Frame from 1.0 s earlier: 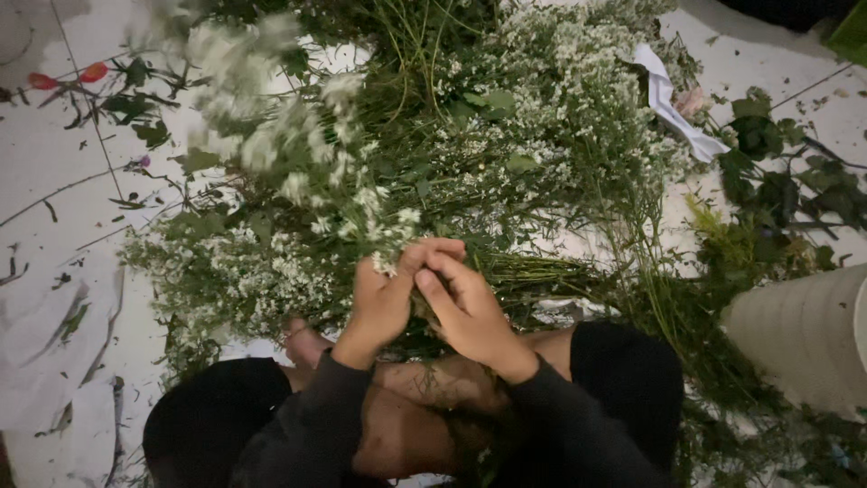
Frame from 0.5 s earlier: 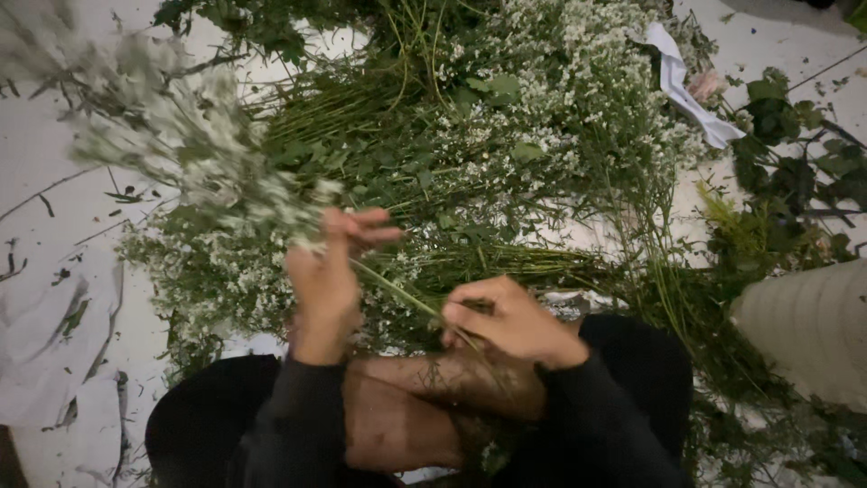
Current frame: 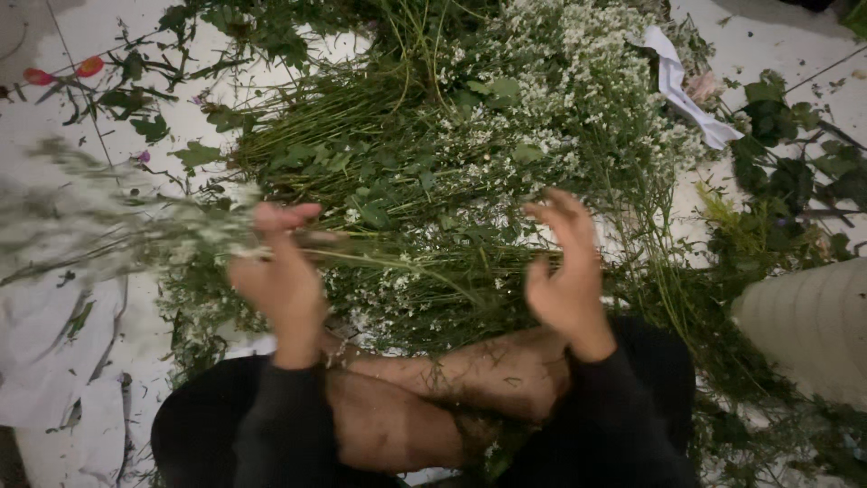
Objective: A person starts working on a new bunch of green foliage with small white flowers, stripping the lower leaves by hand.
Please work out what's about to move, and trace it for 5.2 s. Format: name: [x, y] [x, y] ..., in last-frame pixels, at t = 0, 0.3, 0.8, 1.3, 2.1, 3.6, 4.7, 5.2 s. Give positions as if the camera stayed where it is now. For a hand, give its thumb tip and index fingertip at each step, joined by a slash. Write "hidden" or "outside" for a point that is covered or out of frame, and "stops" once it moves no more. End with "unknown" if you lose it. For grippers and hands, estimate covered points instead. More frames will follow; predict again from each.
white-flowered green stem: [203, 237] [251, 237] [201, 242] [386, 167] hidden hidden hidden hidden
white-flowered green stem: hidden hidden hidden hidden hidden [325, 94] [207, 207] [295, 184]
long leafy green stem: hidden hidden hidden hidden hidden [474, 107] [652, 69] hidden
left hand: [261, 207]/[306, 234] [348, 222]/[391, 251] [240, 219]/[286, 234] [408, 264]/[406, 220] [341, 221]/[341, 214] [397, 214]/[309, 197] [247, 224]/[251, 221] [386, 226]/[378, 223]
right hand: [532, 271]/[514, 219] [432, 290]/[418, 276] [577, 244]/[591, 207] [563, 285]/[556, 277] [548, 278]/[555, 244] [574, 260]/[557, 267] [647, 204]/[644, 182] [446, 281]/[441, 249]

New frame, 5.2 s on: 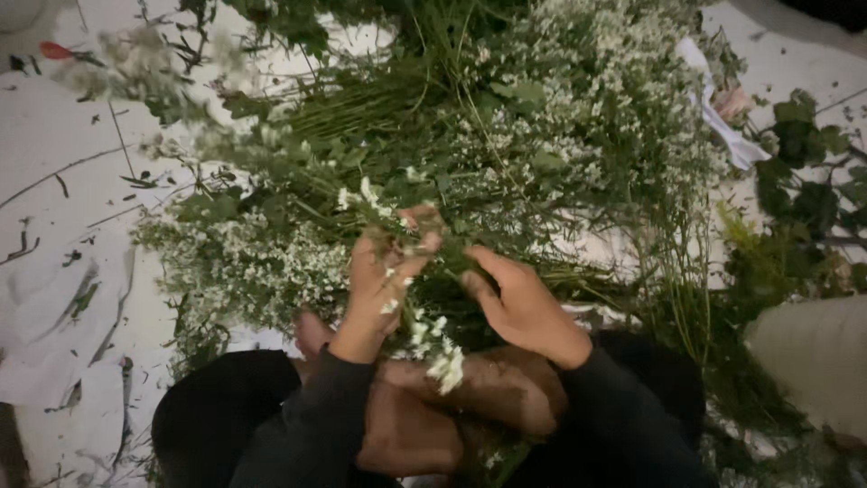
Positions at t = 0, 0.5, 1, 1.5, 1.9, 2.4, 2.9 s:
white-flowered green stem: [318, 183] [306, 223] [262, 226] [224, 267] [189, 276] [225, 251] [260, 227]
left hand: [407, 231]/[399, 227] [337, 219]/[371, 276] [288, 214]/[322, 275] [157, 240]/[202, 272] [68, 292]/[119, 267] [201, 225]/[253, 246] [349, 209]/[425, 242]
right hand: [465, 292]/[460, 258] [424, 296]/[424, 271] [443, 321]/[449, 313] [522, 333]/[547, 347] [591, 307]/[585, 322] [546, 238]/[584, 184] [415, 289]/[399, 258]

